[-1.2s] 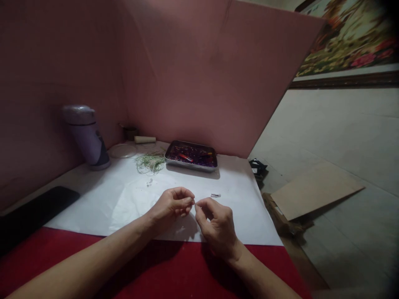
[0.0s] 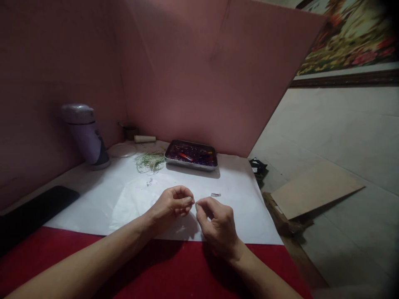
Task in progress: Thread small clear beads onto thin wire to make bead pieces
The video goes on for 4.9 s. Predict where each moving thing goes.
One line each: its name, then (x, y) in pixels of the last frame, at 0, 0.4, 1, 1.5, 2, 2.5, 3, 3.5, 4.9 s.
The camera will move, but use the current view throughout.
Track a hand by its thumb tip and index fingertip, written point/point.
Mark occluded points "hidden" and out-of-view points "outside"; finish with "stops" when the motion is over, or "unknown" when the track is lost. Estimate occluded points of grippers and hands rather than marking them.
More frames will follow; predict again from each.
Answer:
right hand: (202, 207)/(197, 210) (202, 207)/(198, 211) (201, 207)/(198, 212) (201, 208)/(197, 211) (200, 208)/(198, 213) (201, 208)/(198, 213) (201, 208)/(198, 212) (200, 208)/(198, 212) (198, 207)/(193, 202)

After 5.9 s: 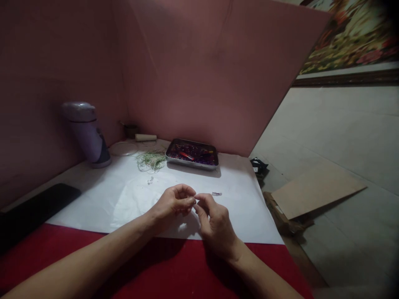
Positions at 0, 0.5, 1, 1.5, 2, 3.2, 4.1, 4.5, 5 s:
thin wire with strung clear beads: (195, 203) (195, 205) (192, 206) (182, 208) (181, 209) (178, 209) stops
left hand: (196, 200)/(194, 196) (197, 203)/(196, 197) (194, 199)/(192, 201) (190, 195)/(185, 196) (189, 194)/(185, 196) (186, 192)/(183, 193) (185, 191)/(183, 193) (186, 191)/(183, 193) (182, 189)/(182, 191)
right hand: (199, 207)/(194, 201) (198, 203)/(196, 203) (196, 205)/(193, 205) (208, 196)/(205, 201) (208, 219)/(209, 223) (216, 211)/(208, 209) (216, 201)/(215, 205) (205, 201)/(207, 203) (211, 194)/(211, 199)

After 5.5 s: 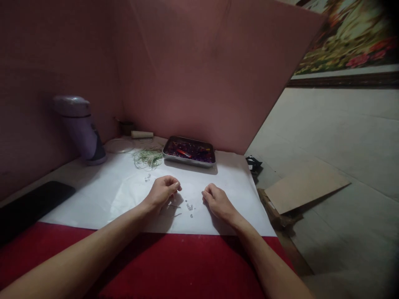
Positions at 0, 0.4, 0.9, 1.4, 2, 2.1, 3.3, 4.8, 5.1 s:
thin wire with strung clear beads: (175, 206) (174, 206) (174, 206) (174, 206) (173, 206) (173, 207) (177, 204) (180, 195) (184, 198)
left hand: (181, 185)/(180, 188) (181, 183)/(180, 187) (182, 182)/(179, 185) (182, 181)/(179, 184) (178, 177)/(175, 181) (178, 176)/(175, 180) (188, 190)/(188, 190) (184, 194)/(187, 198) (183, 196)/(186, 202)
right hand: (205, 192)/(206, 197) (196, 194)/(191, 195) (193, 197)/(192, 199) (199, 191)/(199, 193) (207, 183)/(206, 190) (209, 182)/(206, 191) (215, 180)/(215, 187) (226, 175)/(223, 180) (214, 180)/(211, 182)

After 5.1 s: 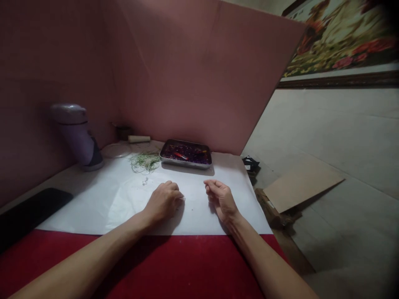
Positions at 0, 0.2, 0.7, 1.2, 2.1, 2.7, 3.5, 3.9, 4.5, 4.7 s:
thin wire with strung clear beads: (182, 199) (182, 201) (180, 204) (182, 208) (167, 213) (167, 214) (175, 209) stops
left hand: (181, 198)/(184, 203) (179, 199)/(184, 202) (184, 190)/(189, 188) (186, 195)/(186, 199) (151, 175)/(148, 176) (143, 176)/(146, 178) (181, 188)/(181, 187) (183, 194)/(184, 190) (186, 191)/(183, 195) (185, 189)/(182, 194)
right hand: (210, 181)/(207, 183) (205, 184)/(204, 180) (197, 193)/(199, 184) (192, 197)/(191, 200) (194, 193)/(196, 198) (195, 192)/(197, 196) (193, 193)/(194, 198) (193, 194)/(193, 198) (191, 199)/(189, 203) (193, 198)/(191, 203)

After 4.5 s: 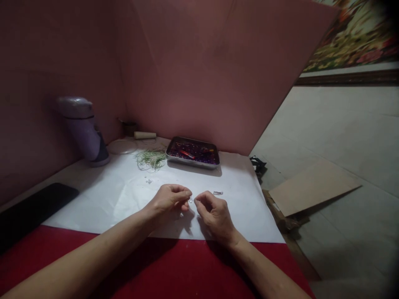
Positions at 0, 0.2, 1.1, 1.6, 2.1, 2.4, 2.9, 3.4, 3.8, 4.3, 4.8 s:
thin wire with strung clear beads: (185, 211) (184, 211) (183, 212) (185, 211) (186, 213) (197, 209) (186, 212) (186, 211) stops
left hand: (194, 193)/(190, 197) (193, 191)/(189, 195) (194, 194)/(189, 200) (195, 195)/(191, 202) (195, 197)/(194, 198) (196, 216)/(198, 217) (195, 196)/(190, 201) (191, 195)/(192, 193) (196, 197)/(192, 201) (197, 197)/(193, 203) (194, 196)/(196, 195)
right hand: (199, 202)/(196, 206) (200, 201)/(199, 205) (204, 198)/(198, 190) (196, 201)/(195, 208) (199, 198)/(198, 201) (203, 194)/(202, 195) (202, 196)/(203, 197) (204, 198)/(205, 193) (201, 203)/(201, 195) (199, 203)/(196, 208) (201, 202)/(197, 204)

